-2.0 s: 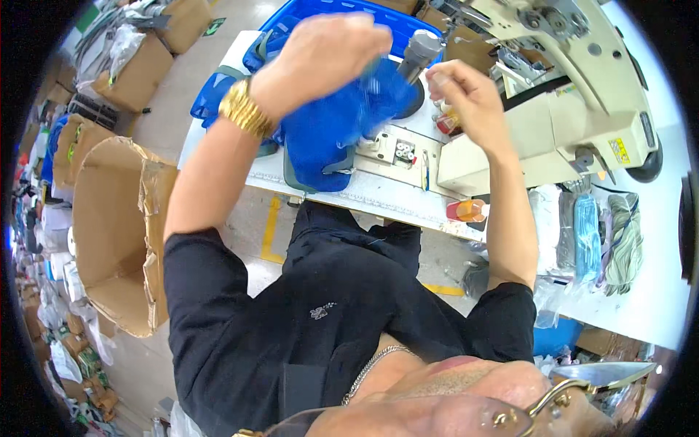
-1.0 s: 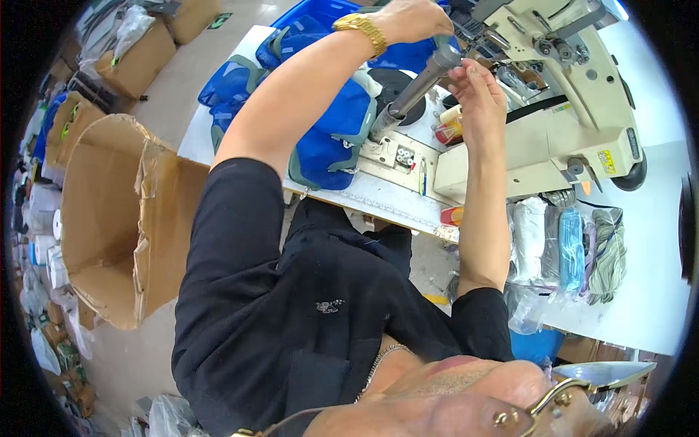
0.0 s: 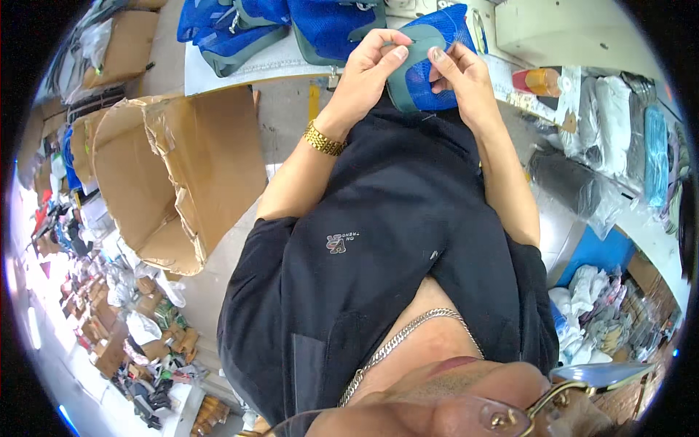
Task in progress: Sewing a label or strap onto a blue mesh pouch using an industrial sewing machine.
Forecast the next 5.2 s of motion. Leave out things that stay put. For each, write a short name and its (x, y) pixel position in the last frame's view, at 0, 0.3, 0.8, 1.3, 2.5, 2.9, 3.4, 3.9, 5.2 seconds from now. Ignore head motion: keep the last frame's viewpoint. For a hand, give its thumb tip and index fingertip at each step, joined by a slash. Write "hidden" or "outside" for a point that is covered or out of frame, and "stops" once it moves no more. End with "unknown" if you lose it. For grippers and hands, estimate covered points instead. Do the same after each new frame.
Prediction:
blue mesh pouch with grey trim: (428, 60) (442, 68) (451, 72) outside hidden hidden hidden hidden hidden
blue mesh pouch with grey trim: hidden hidden hidden hidden (367, 20) (409, 61) (422, 73) (434, 74) (427, 97)
left hand: (402, 50)/(409, 41) (416, 59)/(421, 49) (423, 79)/(427, 77) outside (282, 45)/(283, 30) (336, 57)/(347, 49) (350, 64)/(347, 64) (385, 67)/(384, 67) (432, 93)/(430, 84)
right hand: (429, 50)/(430, 58) (476, 45)/(467, 53) (494, 45)/(486, 55) (451, 54)/(443, 56) (455, 22)/(426, 11) (483, 34)/(460, 33) (468, 47)/(454, 55) (476, 52)/(458, 57) (460, 67)/(462, 74)

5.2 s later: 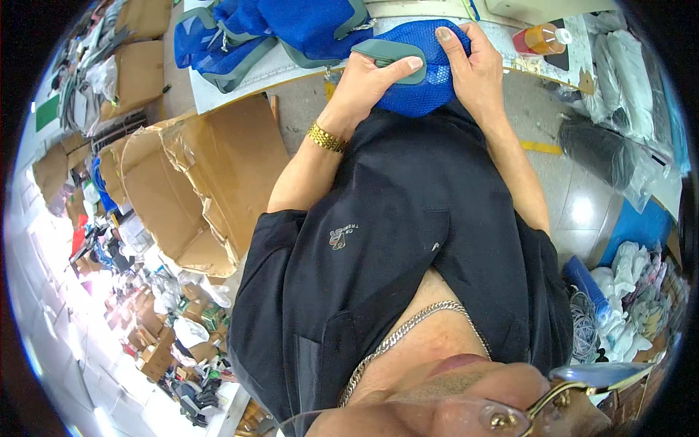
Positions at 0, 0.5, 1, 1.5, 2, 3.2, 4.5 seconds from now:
blue mesh pouch with grey trim: (415, 68) (416, 53) (411, 29) outside outside hidden hidden
left hand: (418, 62)/(416, 54) (426, 43)/(420, 46) (408, 13)/outside unknown
right hand: (437, 29)/(446, 37) (465, 33)/(472, 38) outside unknown

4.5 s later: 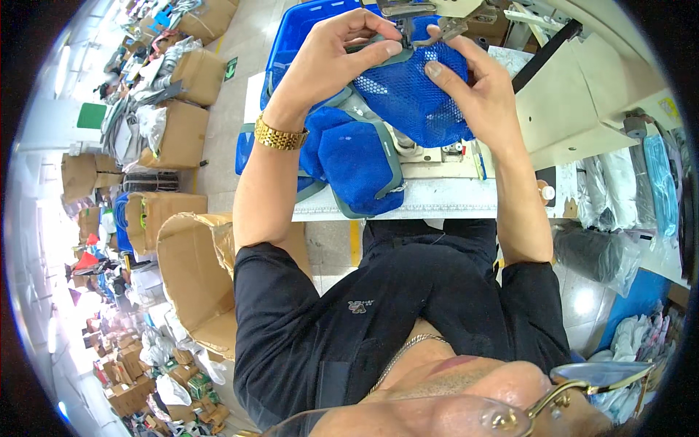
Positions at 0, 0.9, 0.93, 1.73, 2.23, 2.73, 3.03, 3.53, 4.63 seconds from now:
blue mesh pouch with grey trim: (413, 90) (419, 69) (420, 68) (405, 62) (423, 70) (428, 62) (430, 60) (427, 58) (432, 66)
left hand: (399, 49)/(394, 39) (395, 48)/(383, 41) (395, 47)/(382, 40) (360, 75)/(371, 50) (379, 82)/(395, 70) (389, 80)/(401, 65) (393, 83)/(401, 70) (392, 78)/(401, 67) (385, 75)/(400, 64)
right hand: (429, 65)/(430, 34) (444, 36)/(435, 22) (445, 35)/(435, 22) (436, 138)/(414, 129) (455, 120)/(437, 108) (461, 109)/(445, 98) (456, 109)/(443, 103) (484, 121)/(473, 127) (467, 69)/(472, 77)

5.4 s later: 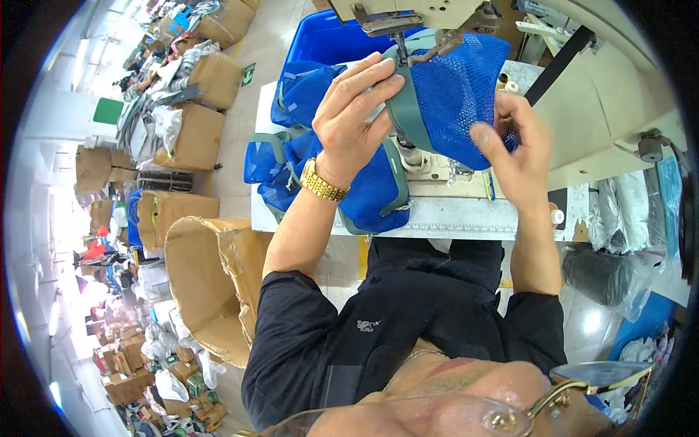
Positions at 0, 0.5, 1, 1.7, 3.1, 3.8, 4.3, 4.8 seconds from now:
blue mesh pouch with grey trim: (448, 98) (449, 117) (450, 117) (448, 108) (457, 110) (459, 111) (464, 112) (423, 126)
left hand: (398, 96)/(401, 77) (398, 109)/(403, 95) (402, 106)/(402, 84) (404, 103)/(402, 76) (398, 99)/(410, 84) (402, 96)/(413, 87) (412, 105)/(413, 82) (408, 103)/(392, 80)
right hand: (470, 125)/(486, 103) (470, 160)/(486, 110) (477, 143)/(477, 108) (480, 119)/(475, 88) (469, 90)/(455, 59) (467, 79)/(451, 58) (470, 90)/(451, 65) (443, 119)/(440, 80)

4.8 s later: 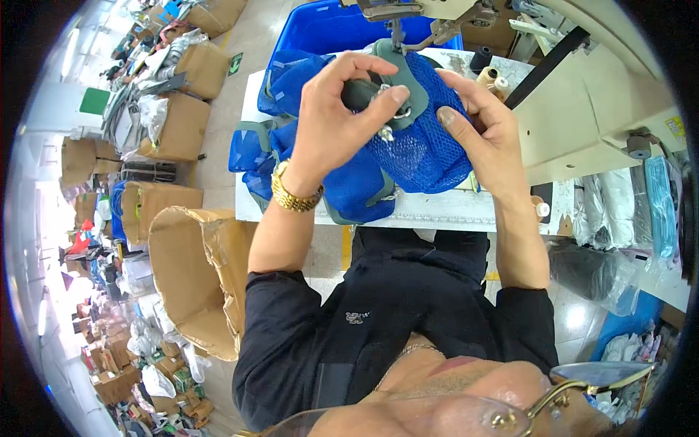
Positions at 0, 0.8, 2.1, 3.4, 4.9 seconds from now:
blue mesh pouch with grey trim: (415, 118) (392, 120) (394, 106) (407, 85) (406, 74)
left hand: (401, 95)/(387, 72) (396, 102)/(381, 70) (387, 68)/(374, 50) (385, 63)/(385, 49) (385, 50)/(372, 49)
right hand: (435, 112)/(433, 74) (417, 120)/(425, 74) (416, 77)/(413, 46) (422, 65)/(415, 50) (434, 44)/(429, 29)

